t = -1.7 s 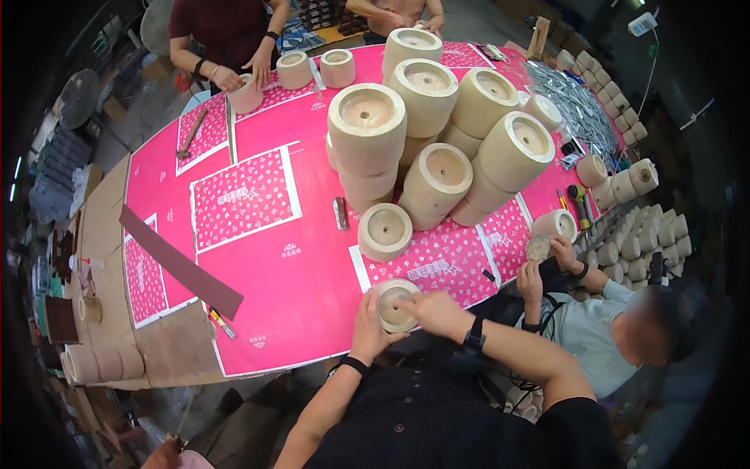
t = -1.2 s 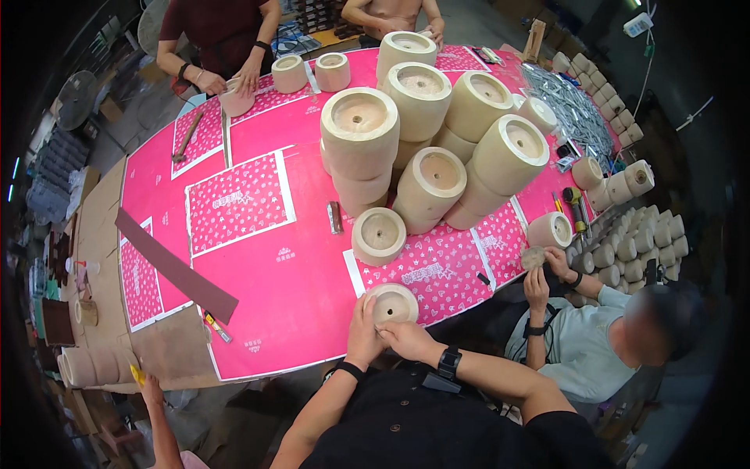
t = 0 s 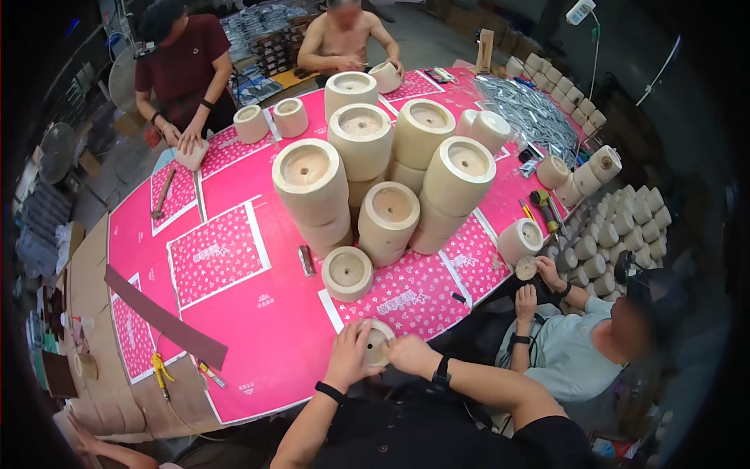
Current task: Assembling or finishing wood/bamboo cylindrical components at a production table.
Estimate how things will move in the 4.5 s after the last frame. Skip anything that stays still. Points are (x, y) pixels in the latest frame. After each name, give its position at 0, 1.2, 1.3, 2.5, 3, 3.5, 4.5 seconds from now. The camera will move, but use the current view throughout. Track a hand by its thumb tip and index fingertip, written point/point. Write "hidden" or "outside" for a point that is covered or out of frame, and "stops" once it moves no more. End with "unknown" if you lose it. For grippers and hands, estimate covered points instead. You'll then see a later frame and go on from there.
short wooden cylinder with recessed top: (374, 345) (338, 340) (336, 337) (332, 336) (356, 338) (364, 338) (363, 339)
small folded piece of sandpaper: (386, 344) (346, 361) (344, 360) (354, 326) (363, 325) (364, 355) hidden
left hand: (379, 368)/(366, 322) (356, 357)/(318, 334) (356, 356)/(316, 334) (348, 355)/(300, 323) (366, 362)/(322, 329) (378, 360)/(333, 334) (379, 360)/(335, 330)
right hand: (388, 354)/(380, 348) (356, 362)/(354, 357) (354, 362)/(349, 357) (354, 329)/(356, 325) (363, 331)/(364, 324) (372, 361)/(366, 356) (370, 348)/(359, 337)

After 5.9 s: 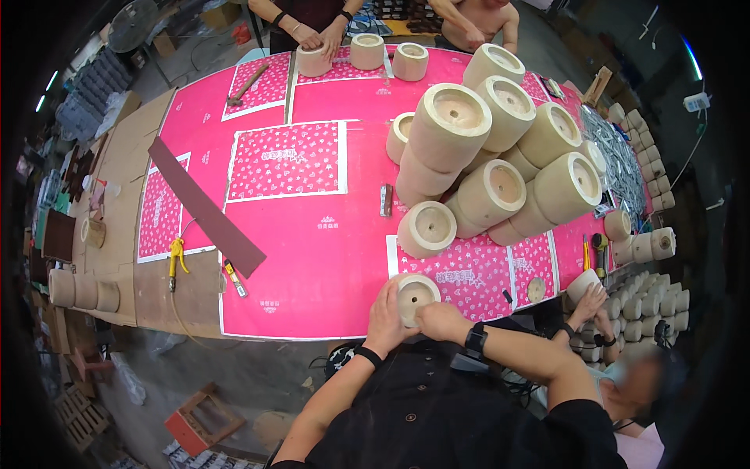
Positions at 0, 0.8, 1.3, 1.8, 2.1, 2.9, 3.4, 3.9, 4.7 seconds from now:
short wooden cylinder with recessed top: (415, 300) (413, 296) (413, 298) (403, 294) stops
small folded piece of sandpaper: hidden hidden (409, 274) (424, 274) (416, 273) hidden hidden (401, 296) (401, 277)
left hand: (418, 326)/(393, 283) (419, 324)/(391, 280) (419, 330)/(409, 293) (402, 331)/(402, 317) (396, 324)/(396, 268) (402, 326)/(379, 282) (405, 327)/(377, 280) (403, 322)/(374, 279) (411, 319)/(391, 277)
right hand: (422, 327)/(427, 323) (401, 301)/(390, 281) (427, 285)/(421, 271) (441, 290)/(431, 274) (424, 284)/(410, 272) (399, 324)/(399, 316) (418, 318)/(417, 313) (404, 289)/(396, 292) (412, 287)/(398, 279)

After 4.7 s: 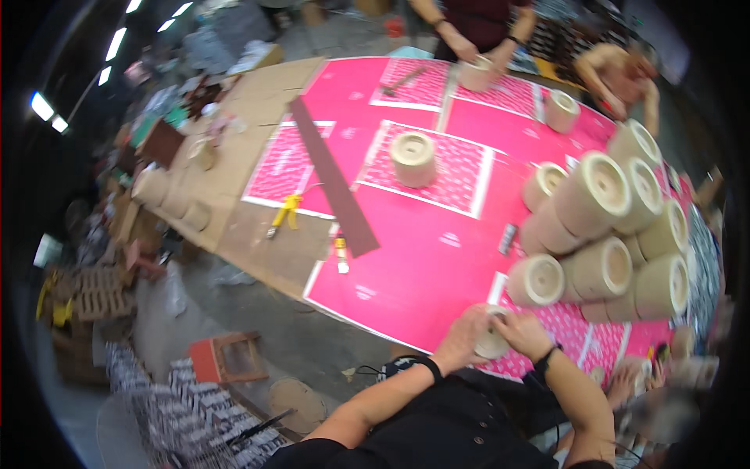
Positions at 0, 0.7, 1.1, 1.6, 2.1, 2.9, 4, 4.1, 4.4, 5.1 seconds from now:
short wooden cylinder with recessed top: (490, 332) (477, 314) (386, 226) (360, 177) stops
short wooden cylinder with recessed top: (536, 280) (536, 280) (536, 280) (536, 280) (536, 280) (494, 297) (497, 310) (497, 311) (502, 319) (513, 329)
small folded piece of sandpaper: (497, 317) (520, 336) (503, 343) (477, 355) (499, 346) (518, 314) (498, 322) (497, 322) (511, 312) (504, 346)
left hand: (486, 358)/(491, 313) (472, 331)/(473, 313) (392, 242)/(388, 225) (394, 220)/(393, 194) (485, 318)/(494, 289) (473, 336)/(467, 288) (493, 335)/(486, 291) (494, 339)/(488, 288) (496, 350)/(488, 297) (496, 354)/(510, 303)
right hand: (503, 329)/(494, 317) (520, 342)/(515, 342) (503, 349)/(507, 340) (474, 361)/(475, 356) (496, 353)/(497, 347) (526, 328)/(523, 314) (490, 334)/(490, 328) (499, 325)/(498, 325) (510, 317)/(515, 315) (510, 356)/(510, 352)

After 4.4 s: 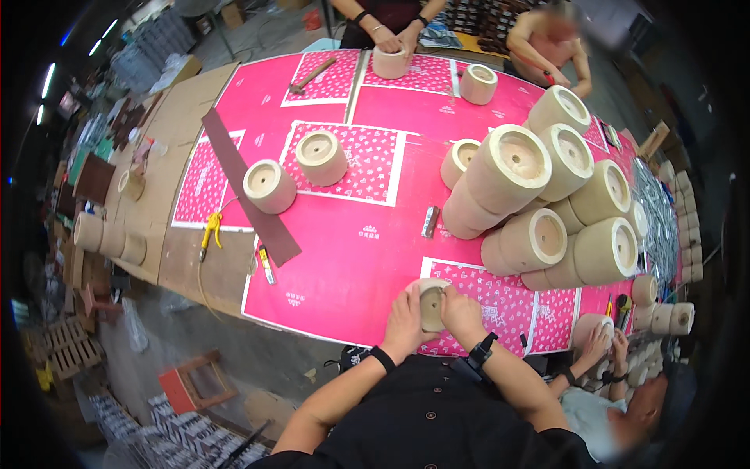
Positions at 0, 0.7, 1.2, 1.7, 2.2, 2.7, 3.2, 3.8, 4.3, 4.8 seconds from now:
short wooden cylinder with recessed top: (431, 304) (446, 311) stops
small folded piece of sandpaper: (442, 293) (442, 327) (451, 311) (450, 311) (448, 312) (447, 313) (458, 310) (444, 329) (451, 322) (457, 316)
left hand: (435, 333)/(413, 284) (437, 336)/(439, 285) (436, 338)/(439, 286) (435, 337)/(438, 286) (432, 336)/(436, 286) (433, 337)/(435, 286) (443, 339)/(439, 289) (442, 339)/(441, 290) (441, 333)/(442, 290) (329, 225)/(287, 219)
right hand: (442, 299)/(447, 295) (451, 337)/(451, 332) (459, 326)/(460, 323) (431, 318)/(434, 319) (439, 325)/(443, 325) (446, 328)/(449, 328) (458, 311)/(456, 307) (448, 341)/(450, 335) (449, 339)/(453, 341) (458, 319)/(453, 320)

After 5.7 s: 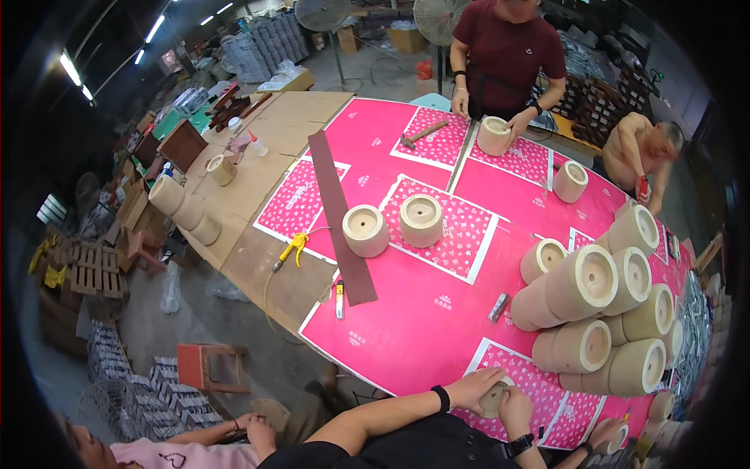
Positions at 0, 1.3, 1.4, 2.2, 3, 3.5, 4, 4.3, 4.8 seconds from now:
short wooden cylinder with recessed top: (495, 395) (478, 402) (477, 404) (479, 407) (483, 412) stops
small folded piece of sandpaper: (505, 390) (495, 404) (495, 405) (485, 407) hidden hidden hidden hidden (472, 419)
left hand: (481, 413)/(503, 370) (468, 423)/(479, 372) (464, 424)/(477, 372) (455, 424)/(492, 384) (468, 433)/(490, 388) (468, 431)/(490, 391) stops
right hand: (505, 394)/(506, 392) (491, 403)/(488, 400) (494, 406)/(493, 402) (485, 420)/(490, 414) (494, 419)/(487, 420) (472, 433)/(472, 424) (483, 431)/(488, 432) (479, 412)/(471, 417) (471, 431)/(475, 425)

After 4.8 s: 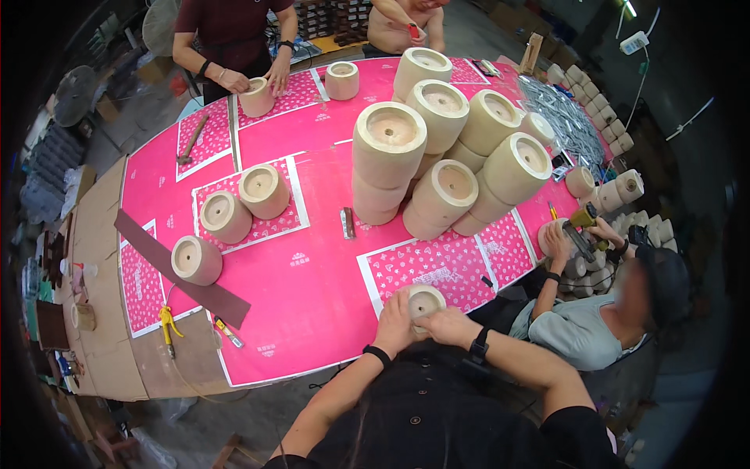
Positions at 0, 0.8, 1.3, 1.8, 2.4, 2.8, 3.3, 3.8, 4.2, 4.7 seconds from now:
short wooden cylinder with recessed top: (422, 310) (419, 309) (416, 307) (412, 310) (409, 309) (411, 310) (410, 311) (408, 310) (409, 311) (405, 300)
small folded piece of sandpaper: (416, 324) hidden hidden (410, 293) (425, 296) (424, 306) (422, 318) (421, 330) (425, 329) (434, 314)
left hand: (423, 330)/(403, 289) (425, 333)/(400, 289) (413, 327)/(396, 289) (415, 335)/(400, 292) (415, 336)/(394, 290) (413, 332)/(391, 292) (409, 333)/(386, 292) (403, 342)/(414, 323) (404, 340)/(414, 324) (398, 328)/(406, 316)
right hand: (426, 333)/(425, 325) (414, 327)/(411, 333) (407, 297)/(405, 301) (407, 308)/(401, 287) (422, 312)/(422, 294) (407, 337)/(411, 334) (403, 332)/(399, 331) (429, 340)/(423, 331) (430, 338)/(425, 330) (438, 322)/(434, 314)

